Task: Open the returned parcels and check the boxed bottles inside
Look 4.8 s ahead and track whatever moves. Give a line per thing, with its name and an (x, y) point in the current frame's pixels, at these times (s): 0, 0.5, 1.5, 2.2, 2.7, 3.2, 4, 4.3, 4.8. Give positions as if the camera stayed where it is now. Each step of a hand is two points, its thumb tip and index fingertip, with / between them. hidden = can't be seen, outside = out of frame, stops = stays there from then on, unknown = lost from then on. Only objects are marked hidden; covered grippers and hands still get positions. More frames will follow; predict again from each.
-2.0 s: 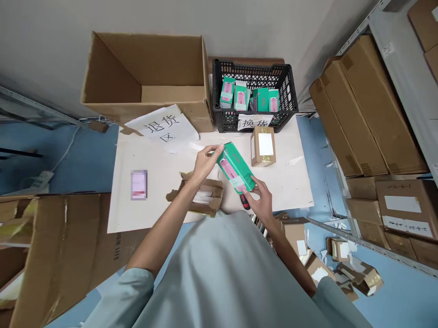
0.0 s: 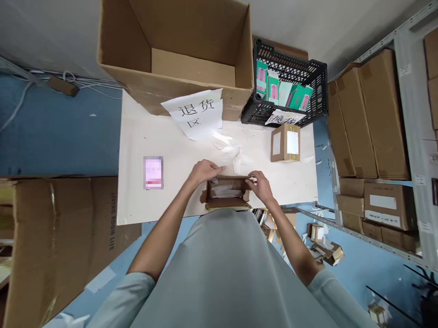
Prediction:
opened small cardboard parcel: (227, 191) (225, 190) (231, 185) stops
bunch of white paper scraps: (230, 153) (230, 153) (230, 153) (230, 153) (228, 152) (234, 156) (242, 170) (231, 181) (229, 184)
left hand: (222, 168)/(217, 172) (210, 160)/(207, 164) (219, 184)/(223, 186) (210, 151)/(213, 147) (222, 156)/(225, 135) (226, 158)/(235, 152) (239, 173)/(245, 170) (225, 187)/(232, 181) (226, 174)/(228, 164)
right hand: (247, 180)/(246, 175) (248, 182)/(244, 182) (252, 178)/(247, 177) (253, 165)/(251, 162) (230, 169)/(239, 149) (233, 163)/(237, 154) (245, 174)/(242, 172) (232, 190)/(230, 179) (250, 173)/(248, 167)

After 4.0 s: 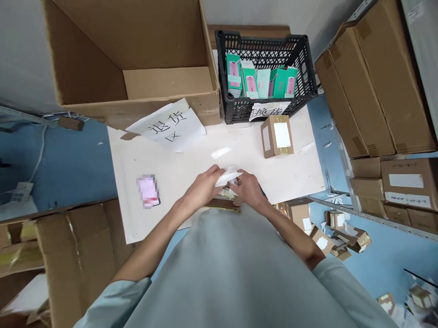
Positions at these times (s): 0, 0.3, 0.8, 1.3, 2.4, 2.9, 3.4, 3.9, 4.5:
opened small cardboard parcel: (224, 198) (224, 198) (222, 194) (222, 195) (220, 195) (218, 196) (280, 221) (336, 256) (312, 228)
bunch of white paper scraps: (228, 177) (221, 188) (220, 192) (220, 192) (220, 192) (218, 197) (281, 217) (337, 252) hidden
single white paper strip: (220, 152) (220, 152) (220, 152) (218, 153) (220, 193) hidden hidden hidden hidden
left hand: (221, 183)/(228, 178) (213, 198)/(220, 190) (209, 185)/(211, 174) (207, 179)/(209, 172) (204, 186)/(201, 176) (193, 197)/(202, 190) (262, 214)/(266, 201) (343, 241)/(334, 232) (306, 208)/(297, 204)
right hand: (230, 182)/(227, 180) (222, 199)/(219, 188) (237, 179)/(234, 172) (225, 161)/(225, 148) (228, 196)/(227, 190) (242, 198)/(238, 192) (314, 241)/(301, 222) (363, 291)/(346, 271) (321, 211)/(311, 208)

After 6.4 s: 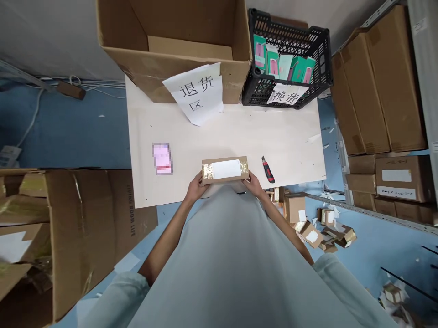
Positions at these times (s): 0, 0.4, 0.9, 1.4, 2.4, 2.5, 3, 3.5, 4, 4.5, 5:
taped cardboard parcel with white labels: (224, 170) (230, 169) (231, 172) (233, 166) (246, 166) (245, 165) (233, 165) (218, 165) (235, 168) (234, 170) (232, 169)
left hand: (211, 183)/(208, 172) (214, 173)/(212, 172) (212, 187)/(212, 181) (217, 175)/(212, 167) (250, 187)/(249, 169) (250, 185)/(248, 167) (220, 173)/(219, 169) (196, 172)/(195, 174) (219, 174)/(213, 174) (218, 172)/(214, 171) (213, 175)/(208, 171)
right hand: (240, 178)/(241, 167) (251, 166)/(250, 166) (250, 182)/(248, 178) (255, 163)/(253, 163) (268, 165)/(265, 166) (268, 165)/(264, 166) (254, 163)/(252, 165) (222, 167)/(221, 169) (255, 166)/(255, 167) (254, 168)/(254, 169) (266, 168)/(270, 164)

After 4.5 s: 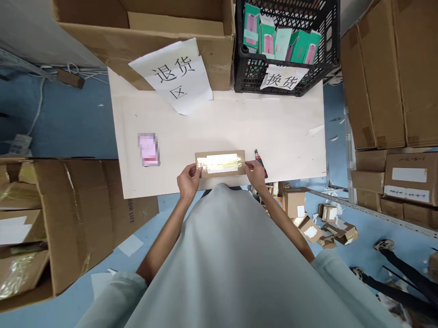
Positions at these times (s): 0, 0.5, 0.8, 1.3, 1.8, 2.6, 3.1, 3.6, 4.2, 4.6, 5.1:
red and black utility knife: (260, 162) (258, 161) (254, 163) (191, 171) (187, 171) (197, 170) (257, 161) (271, 160) (257, 164) (247, 154) (214, 159)
right hand: (242, 163)/(242, 164) (259, 162)/(263, 158) (256, 162)/(257, 156) (211, 169)/(211, 164) (211, 169)/(206, 166) (210, 166)/(209, 167) (255, 162)/(249, 161) (264, 163)/(262, 163) (244, 159)/(243, 164) (240, 154)/(238, 157) (228, 158)/(228, 156)

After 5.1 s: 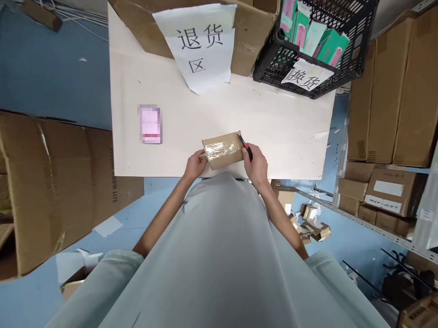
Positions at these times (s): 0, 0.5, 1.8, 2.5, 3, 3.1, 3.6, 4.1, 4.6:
red and black utility knife: (245, 147) (222, 162) (212, 168) (257, 158) (251, 158) (250, 157) (246, 159) stops
left hand: (206, 158)/(208, 150) (212, 143)/(211, 138) (211, 146)/(211, 143) (214, 141)/(218, 138) (240, 153)/(242, 151) stops
right hand: (246, 148)/(243, 146) (222, 167)/(221, 157) (213, 179)/(211, 167) (255, 158)/(253, 156) (251, 161)/(245, 156) (250, 161)/(245, 155) (247, 163)/(246, 157) (248, 165)/(248, 154) (248, 167)/(247, 156)

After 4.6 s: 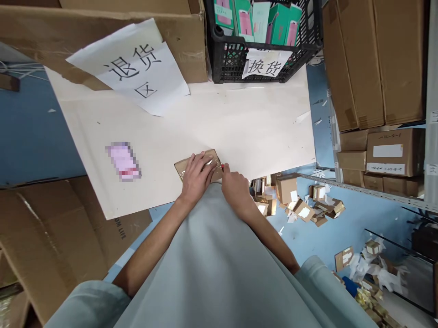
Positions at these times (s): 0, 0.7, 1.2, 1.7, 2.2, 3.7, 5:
taped cardboard parcel with white labels: (198, 168) (203, 168) (197, 170) (180, 179) (198, 170) (197, 172) (190, 174)
red and black utility knife: (223, 169) (228, 178) (235, 155) (221, 170) (229, 164) (224, 164) hidden
left hand: (214, 169)/(218, 164) (214, 169)/(216, 165) (200, 177)/(198, 166) (170, 193)/(160, 179) (182, 181)/(171, 169) (180, 182)/(176, 173) (165, 185)/(158, 179)
right hand: (229, 178)/(226, 166) (233, 186)/(227, 178) (234, 160)/(231, 159) (215, 162)/(217, 166) (227, 167)/(228, 164) (219, 166)/(217, 165) unknown

